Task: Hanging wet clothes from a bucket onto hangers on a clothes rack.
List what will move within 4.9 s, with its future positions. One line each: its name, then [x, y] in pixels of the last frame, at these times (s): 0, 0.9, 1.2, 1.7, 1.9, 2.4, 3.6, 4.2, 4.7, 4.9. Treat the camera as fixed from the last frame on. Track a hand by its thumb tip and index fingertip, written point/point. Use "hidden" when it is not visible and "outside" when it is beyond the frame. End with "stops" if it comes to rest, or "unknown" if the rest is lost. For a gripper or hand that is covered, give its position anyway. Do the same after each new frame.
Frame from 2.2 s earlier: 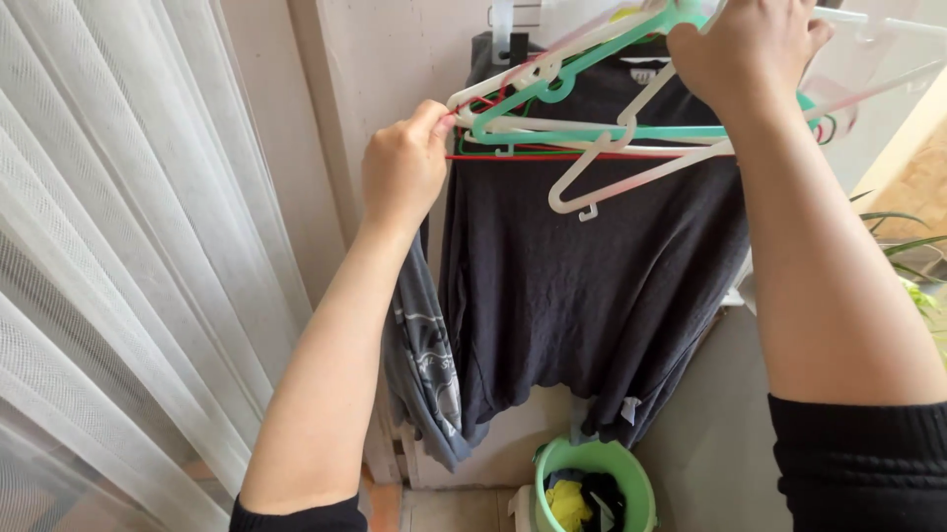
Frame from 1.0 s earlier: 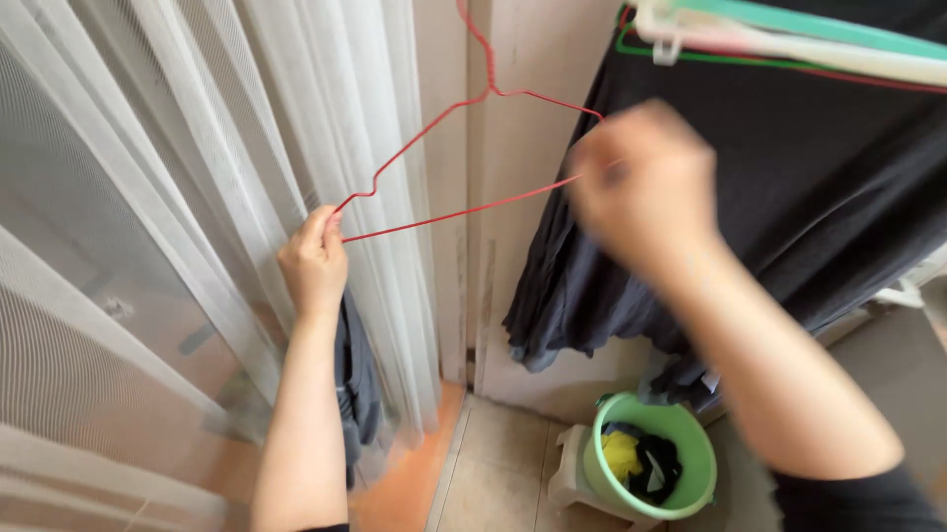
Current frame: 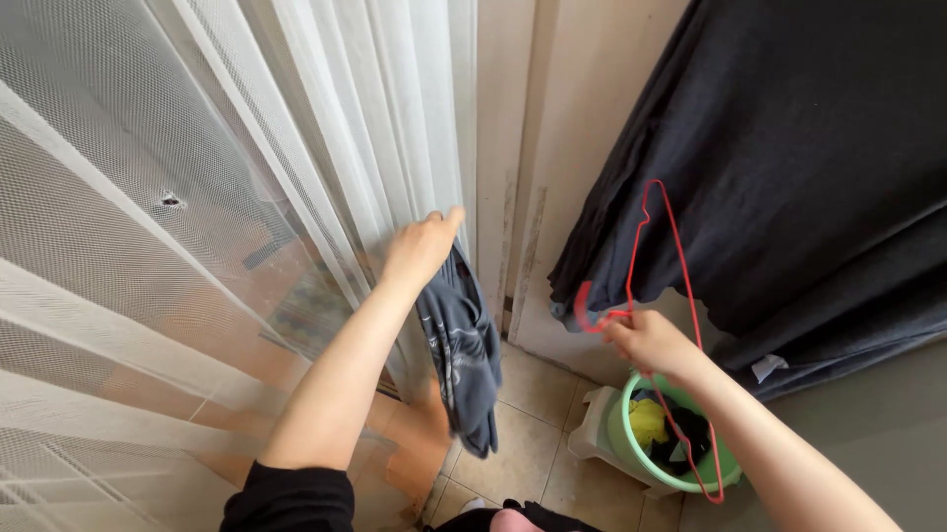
red wire hanger: [666, 318] [550, 296] [551, 270] [563, 277] [575, 278] [526, 236] [668, 183] [761, 193] [878, 207] [907, 208]
gray California T-shirt: [462, 347] [489, 286] [509, 290] [493, 309] [493, 304] [517, 300] [616, 296] [643, 324] [708, 340] [735, 334]
left hand: [445, 228]/[446, 220] [474, 224]/[504, 209] [527, 244]/[539, 221] [551, 240]/[533, 232] [568, 242]/[542, 229] [511, 201]/[488, 193] [524, 182]/[503, 147] [608, 169]/[588, 121] [525, 262]/[516, 249] [522, 272]/[516, 255]
right hand: [604, 324]/[606, 340] [517, 276]/[533, 283] [549, 232]/[543, 245] [549, 301]/[537, 285] [530, 300]/[535, 288] [614, 310]/[629, 309] [797, 193]/[807, 182] [904, 228]/[906, 217] outside outside

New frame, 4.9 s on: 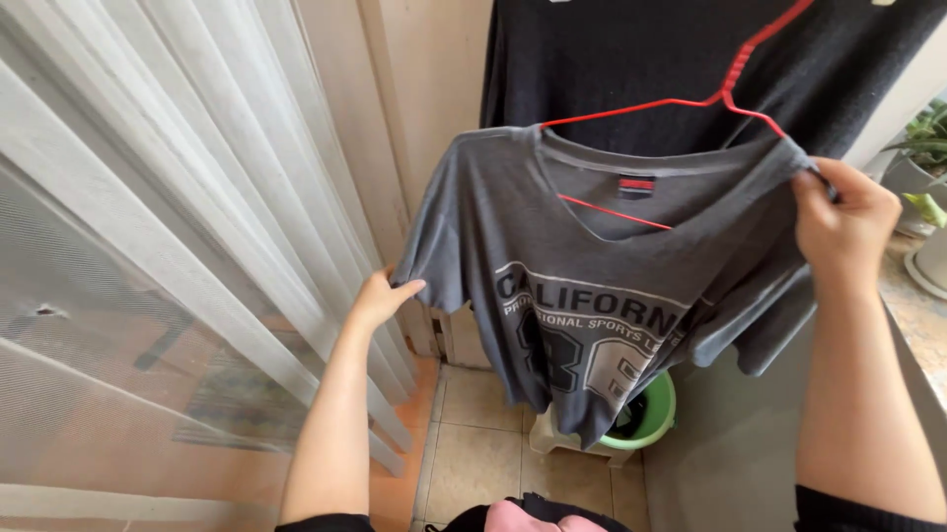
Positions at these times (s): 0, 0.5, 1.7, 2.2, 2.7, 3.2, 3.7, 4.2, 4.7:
red wire hanger: [688, 148] [702, 142] [684, 149] [677, 145] [733, 165] [732, 172] [614, 199] [584, 207] [538, 198]
gray California T-shirt: [607, 281] [608, 267] [592, 275] [595, 275] [600, 279] [614, 284] [572, 304] [548, 322] [523, 329]
left hand: [423, 281]/[413, 267] [388, 262]/[404, 261] [436, 267]/[454, 251] [420, 280]/[430, 267] [345, 272]/[338, 264] [356, 245]/[343, 235] [469, 220]/[450, 178] [517, 197]/[505, 197] [454, 185]/[449, 186]
right hand: [803, 175]/[802, 169] [798, 182]/[799, 176] [778, 183]/[779, 178] [767, 183]/[767, 176] [803, 209]/[792, 206] [805, 199]/[799, 193] [713, 208]/[713, 201] [679, 214]/[681, 200] [680, 251]/[670, 217]

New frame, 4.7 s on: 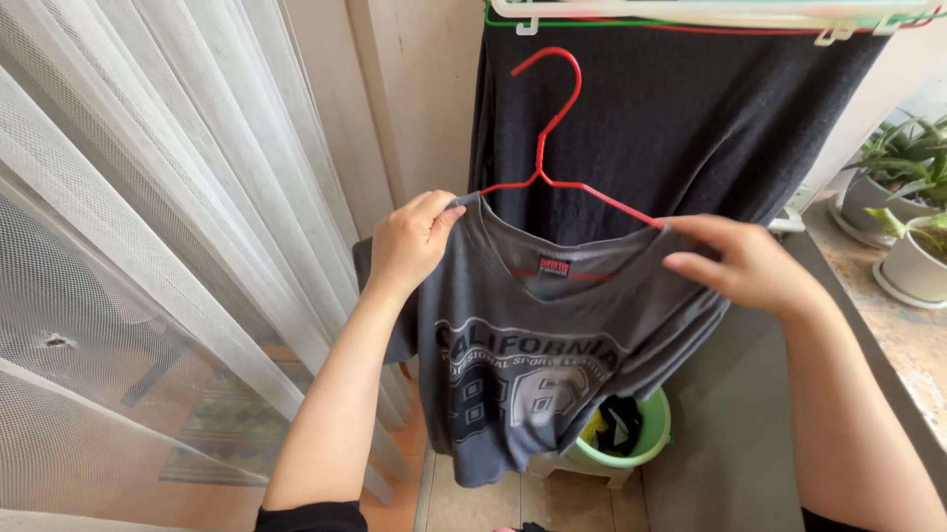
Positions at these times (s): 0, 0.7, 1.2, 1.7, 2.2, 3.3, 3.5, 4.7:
red wire hanger: [539, 214] [452, 242] [426, 227] [476, 153] [626, 19] [495, 54] outside outside
gray California T-shirt: [533, 340] [429, 395] [415, 355] [436, 280] [489, 191] [444, 175] [464, 147] [652, 169]
bunch of white and mint hangers: [710, 13] [710, 13] outside outside [914, 133] outside stops
green wire hanger: [651, 24] [651, 24] [562, 46] [662, 134] [791, 206] [813, 72] stops
left hand: [460, 206]/[453, 207] [422, 278]/[423, 287] [361, 242]/[364, 229] [406, 147]/[420, 123] outside [417, 50]/[432, 22] outside outside
right hand: [675, 257]/[663, 226] [481, 284]/[483, 263] [612, 76]/[614, 40] [722, 87]/[729, 76] [850, 167]/[919, 86] outside outside outside

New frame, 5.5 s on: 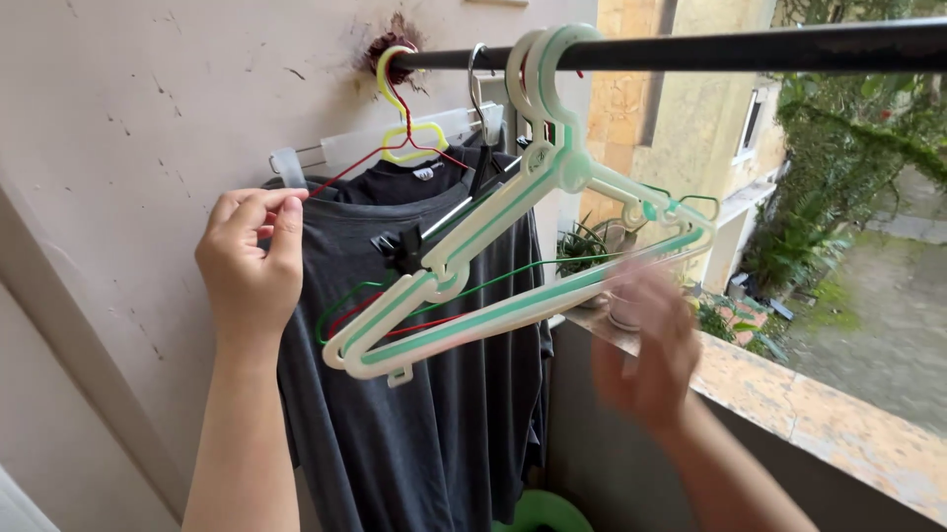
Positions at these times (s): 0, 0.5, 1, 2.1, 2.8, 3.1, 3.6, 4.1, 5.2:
red wire hanger: [407, 163] [407, 142] hidden hidden hidden hidden hidden hidden hidden
gray California T-shirt: [414, 392] [313, 520] stops
bunch of white and mint hangers: [525, 251] [423, 213] [396, 171] hidden hidden hidden hidden hidden hidden
yellow shirt: hidden hidden hidden outside outside outside outside [493, 523] outside
black garment with white trim: hidden hidden hidden [510, 523] outside outside [540, 527] hidden outside
left hand: [292, 197]/[300, 194] [256, 230]/[264, 222] [275, 283]/[279, 281] [435, 504]/[435, 499] outside outside outside [459, 528]/[462, 500] outside
right hand: [605, 311]/[615, 300] [431, 183]/[468, 107] [409, 189]/[418, 122] [482, 491]/[471, 473] outside outside outside/[550, 514] [524, 531]/[517, 525] outside

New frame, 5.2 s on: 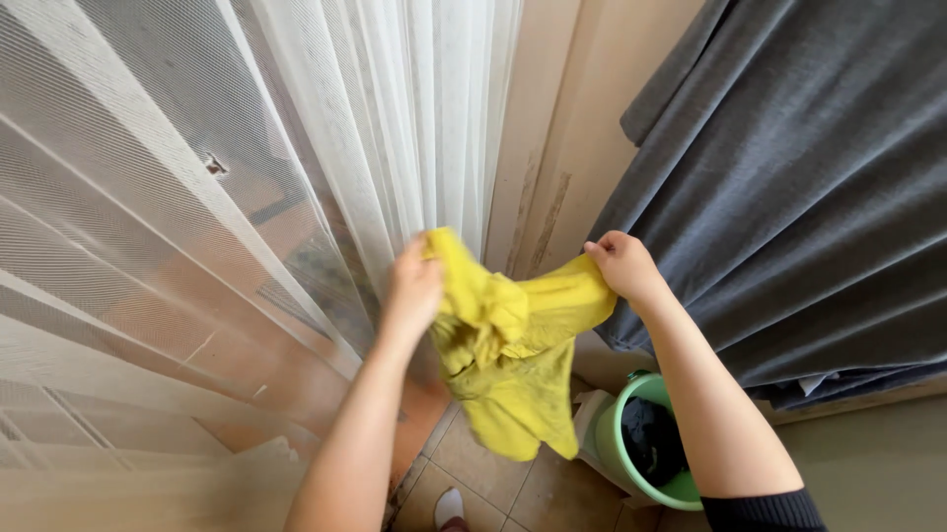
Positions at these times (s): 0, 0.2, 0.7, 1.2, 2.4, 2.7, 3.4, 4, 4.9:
yellow shirt: [511, 340] [507, 334] [492, 267] [572, 240] [489, 321] [508, 263] [492, 314] [529, 310] [507, 308]
left hand: [433, 257]/[434, 231] [541, 235]/[549, 226] [492, 250]/[484, 224] [443, 330]/[428, 326] [453, 242]/[443, 248] [512, 236]/[524, 250] [527, 252]/[476, 249] [494, 239]/[515, 240] [423, 239]/[450, 235]
right hand: [585, 246]/[593, 253] [547, 287]/[540, 219] [624, 100]/[613, 91] outside [529, 131]/[505, 133] [505, 157]/[505, 146] [539, 237]/[522, 233] [578, 307]/[595, 303] [627, 266]/[612, 268]

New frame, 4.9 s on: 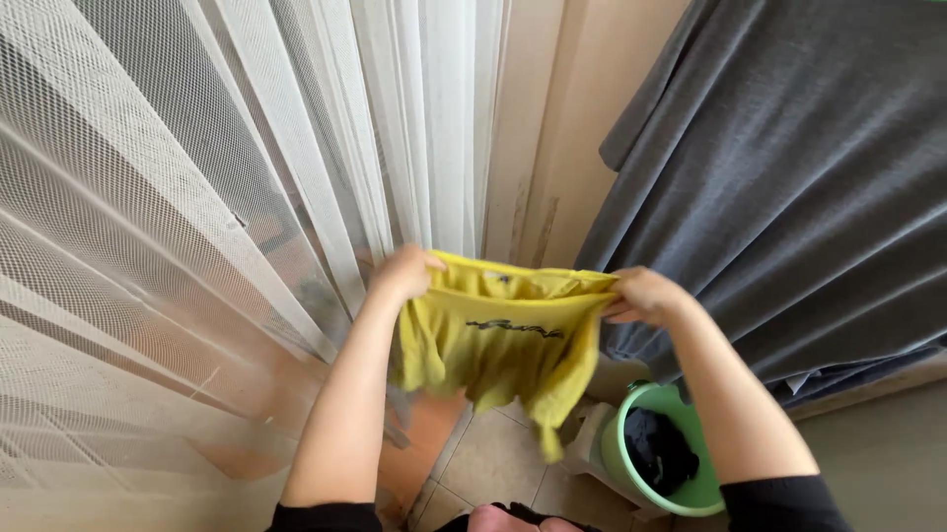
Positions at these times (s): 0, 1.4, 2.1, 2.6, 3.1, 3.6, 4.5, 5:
yellow shirt: [503, 337] [504, 361] [557, 324] [622, 238] [641, 229] [625, 216] [652, 268] [640, 285]
green wire hanger: [816, 8] [816, 8] [816, 8] [816, 8] outside outside hidden hidden
left hand: [420, 273]/[445, 268] [447, 291]/[451, 291] [647, 157]/[627, 139] [816, 60]/[790, 49] outside outside [760, 42]/[764, 39] [809, 116]/[817, 105]
right hand: [615, 291]/[602, 293] [607, 289]/[594, 281] [771, 202]/[783, 151] outside outside outside outside outside

